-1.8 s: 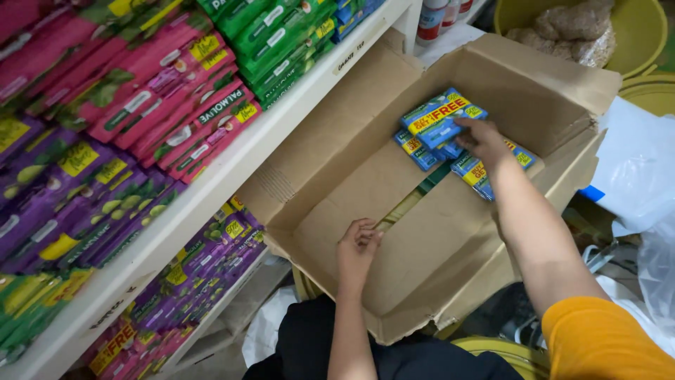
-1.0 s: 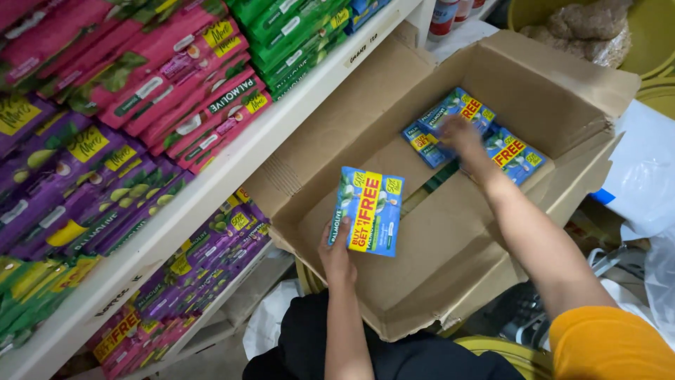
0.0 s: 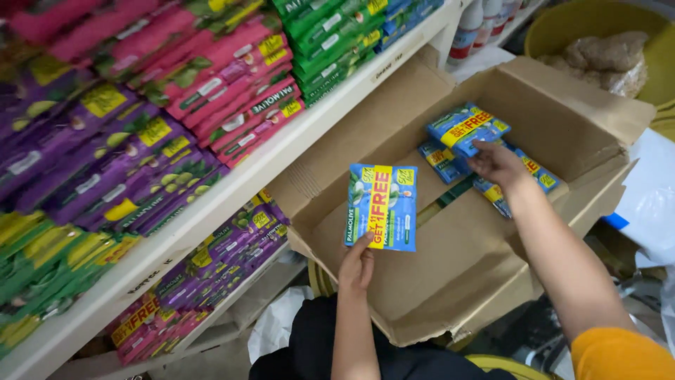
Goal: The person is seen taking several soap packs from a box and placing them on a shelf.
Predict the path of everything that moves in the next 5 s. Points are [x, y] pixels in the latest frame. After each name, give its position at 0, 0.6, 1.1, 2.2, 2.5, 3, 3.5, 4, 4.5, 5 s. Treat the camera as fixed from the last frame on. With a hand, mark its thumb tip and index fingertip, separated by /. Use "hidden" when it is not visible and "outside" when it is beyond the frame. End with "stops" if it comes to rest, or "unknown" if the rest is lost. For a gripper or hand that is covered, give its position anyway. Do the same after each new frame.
blue Palmolive pack: [381, 207] [390, 212] [392, 211] [394, 215] [394, 215] [399, 211] [484, 16] outside outside hidden
blue Palmolive pack: [468, 130] outside outside outside outside outside outside outside outside hidden
left hand: [370, 234]/[361, 218] [366, 231]/[363, 220] [370, 230]/[367, 220] [373, 233]/[367, 216] [373, 232]/[367, 217] [376, 231]/[373, 219] [384, 231]/[380, 227] stops
right hand: [476, 143]/[475, 143] [534, 24]/[513, 7] outside outside outside [430, 202]/[427, 179] [518, 34]/[539, 6] outside outside outside

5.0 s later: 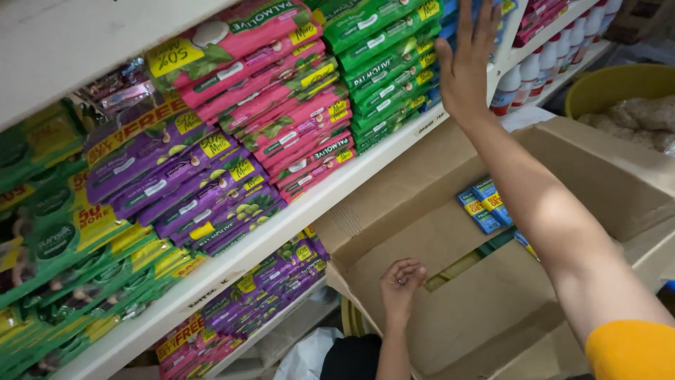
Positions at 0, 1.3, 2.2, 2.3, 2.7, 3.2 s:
blue Palmolive pack: [526, 245] [526, 245] [516, 228] [517, 227] [492, 237] [403, 252]
left hand: [422, 268]/[418, 263] [409, 268]/[403, 260] [406, 268]/[402, 260] [406, 268]/[401, 260] [408, 273]/[403, 264] [390, 271]/[381, 260]
right hand: [439, 39]/outside [534, 182]/[555, 177] [541, 206]/[570, 205] [543, 206]/[567, 202] [522, 190]/[542, 178] [487, 196]/[492, 188]

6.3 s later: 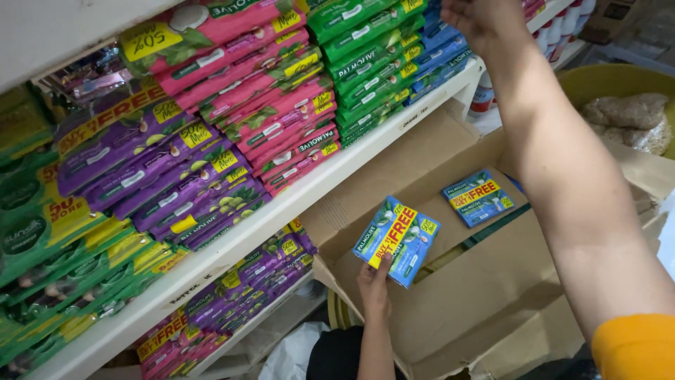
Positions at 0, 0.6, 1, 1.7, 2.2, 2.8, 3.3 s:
blue Palmolive pack: [397, 241] [410, 235] [487, 149] outside outside hidden hidden
left hand: [386, 255]/[384, 250] [396, 258]/[392, 251] [398, 256]/[397, 248] [398, 259]/[397, 249] [399, 261]/[398, 250] [399, 267]/[399, 256] [400, 254]/[399, 246]
right hand: outside [450, 242]/[437, 241] [530, 166]/[518, 162] outside outside [509, 130]/[497, 146] [476, 206]/[510, 185]

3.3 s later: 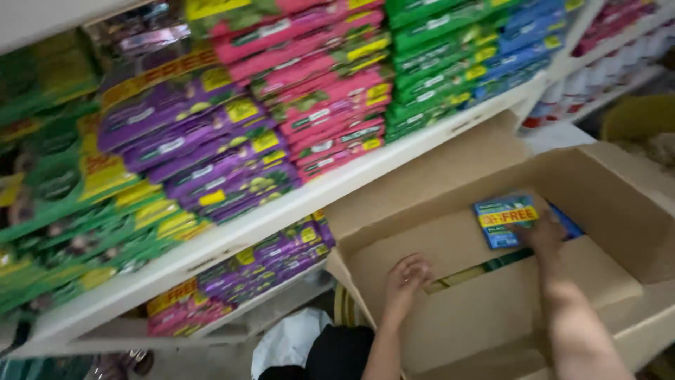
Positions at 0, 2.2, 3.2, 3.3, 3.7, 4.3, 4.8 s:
left hand: [422, 265]/[422, 256] [426, 260]/[438, 253] stops

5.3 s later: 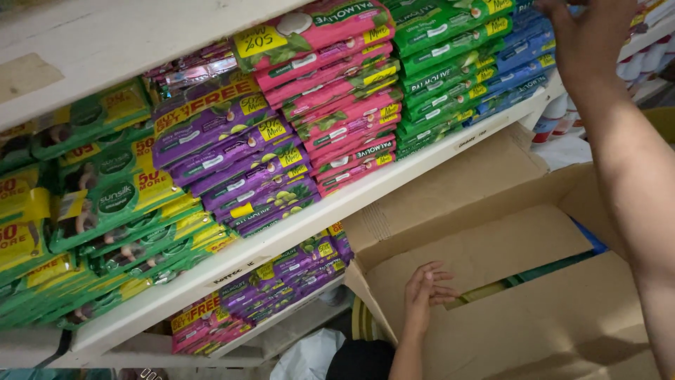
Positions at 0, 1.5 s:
left hand: [427, 267]/[440, 263] [428, 281]/[433, 274]
right hand: [553, 16]/[558, 3] [594, 334]/[584, 324]

